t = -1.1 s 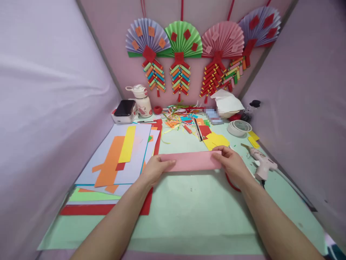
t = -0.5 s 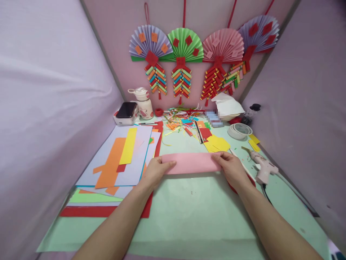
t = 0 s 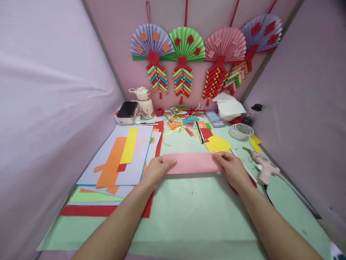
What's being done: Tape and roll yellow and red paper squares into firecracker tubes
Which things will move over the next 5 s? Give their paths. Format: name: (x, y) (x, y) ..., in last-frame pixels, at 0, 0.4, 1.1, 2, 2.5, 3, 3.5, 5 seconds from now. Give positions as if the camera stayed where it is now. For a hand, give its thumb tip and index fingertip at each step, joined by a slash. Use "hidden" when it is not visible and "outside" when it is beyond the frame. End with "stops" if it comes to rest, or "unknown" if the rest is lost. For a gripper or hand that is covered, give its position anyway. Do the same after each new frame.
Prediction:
pink paper strip: (192, 163) (192, 163) (193, 172) stops
left hand: (177, 161)/(177, 161) (177, 160)/(177, 161) (174, 170)/(174, 172) (174, 169)/(171, 172) (173, 168)/(171, 170) (179, 171)/(183, 173) (180, 179)/(188, 171) (180, 179)/(187, 171)
right hand: (214, 154)/(213, 157) (214, 155)/(213, 157) (210, 161)/(211, 165) (209, 161)/(212, 166) (209, 161)/(212, 166) (208, 166)/(202, 167) (202, 178)/(198, 166) (211, 191)/(199, 181)

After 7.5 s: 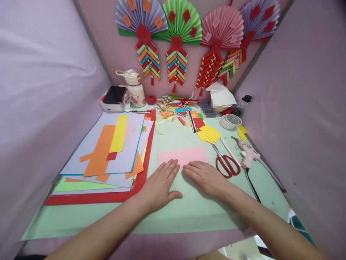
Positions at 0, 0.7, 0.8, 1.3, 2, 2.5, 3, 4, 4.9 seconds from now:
pink paper strip: (183, 157) (183, 157) (183, 157) (183, 157) (183, 157) (183, 157) (183, 157) (186, 165) (190, 164)
black and white craft knife: (192, 121) (192, 121) (192, 121) (192, 121) (192, 121) (192, 121) (191, 120) (231, 176) (225, 184)
right hand: (192, 179)/(183, 171) (220, 172)/(210, 167) (219, 171)/(208, 164) (198, 180)/(187, 169) (210, 174)/(205, 164) (209, 173)/(206, 164) (192, 123)/(193, 120) (238, 186)/(233, 178) (238, 194)/(225, 181)

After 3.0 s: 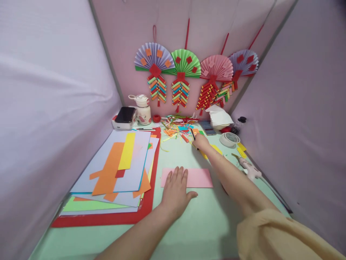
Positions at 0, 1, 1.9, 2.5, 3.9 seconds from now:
pink paper strip: (189, 178) (193, 182) (197, 182) (191, 181) (198, 188)
black and white craft knife: (194, 138) (237, 194) (233, 204) (234, 207) (225, 203)
left hand: (197, 192)/(187, 170) (195, 193)/(195, 169) (196, 192)/(199, 172) (206, 212)/(210, 184) (200, 192)/(209, 186)
right hand: (195, 141)/(196, 138) (245, 206)/(239, 196) (246, 214)/(232, 200) (242, 214)/(229, 204) (238, 211)/(224, 201)

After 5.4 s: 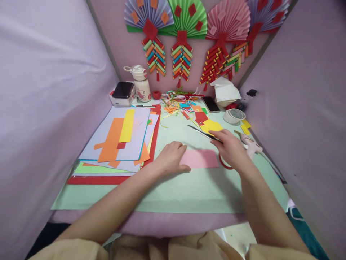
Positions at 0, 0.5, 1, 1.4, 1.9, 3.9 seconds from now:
pink paper strip: (194, 159) (192, 150) (193, 140) (199, 137) (192, 157) (194, 161)
black and white craft knife: (205, 134) (191, 129) stops
left hand: (191, 167)/(189, 148) (188, 170)/(186, 150) (182, 154)/(180, 148) (184, 155)/(181, 151) (189, 160)/(191, 155) (116, 132)/(104, 119)
right hand: (213, 140)/(207, 133) (202, 150)/(199, 143) (206, 142)/(206, 141) (211, 132)/(212, 131) (199, 142)/(198, 135) (197, 145)/(197, 145)

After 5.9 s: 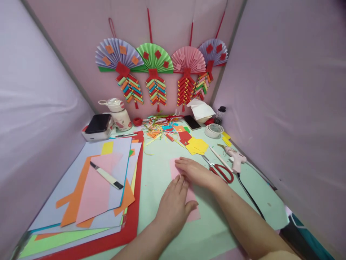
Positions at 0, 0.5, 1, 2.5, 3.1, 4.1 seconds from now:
yellow paper square: hidden (201, 148) (200, 145) (171, 171) (172, 175) (167, 183)
left hand: (195, 203)/(188, 180) (200, 209)/(197, 186) (200, 211)/(197, 187) (171, 172)/(173, 167) (174, 174)/(175, 171) (161, 179)/(165, 169)
right hand: (183, 172)/(174, 168) (203, 152)/(203, 142) (202, 150)/(202, 139) (179, 162)/(177, 163) (179, 166)/(178, 168) (217, 173)/(211, 164)

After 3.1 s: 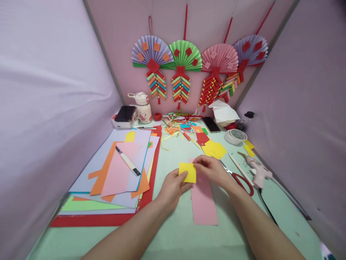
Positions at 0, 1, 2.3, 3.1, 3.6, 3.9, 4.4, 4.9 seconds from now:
pink paper strip: (203, 191) (203, 191) (203, 191) (203, 191) (203, 191) (203, 191) (203, 191) (220, 174)
red-handled scissors: (239, 179) (233, 178) (154, 132) (146, 136) stops
yellow paper square: (188, 173) (181, 178) (183, 181) (183, 189) (183, 179) stops
pile of yellow paper squares: (214, 149) (214, 149) (214, 149) (214, 149) (214, 149) (210, 145) (212, 140) (212, 140)
left hand: (189, 172)/(191, 169) (175, 173)/(180, 166) (180, 184)/(185, 181) (180, 187)/(186, 175) (182, 186)/(185, 176) stops
right hand: (196, 165)/(194, 167) (236, 181)/(229, 170) (154, 137)/(157, 137) (173, 165)/(170, 159) (211, 181)/(210, 163) (208, 152)/(211, 146) (211, 156)/(211, 146) (217, 173)/(212, 162)

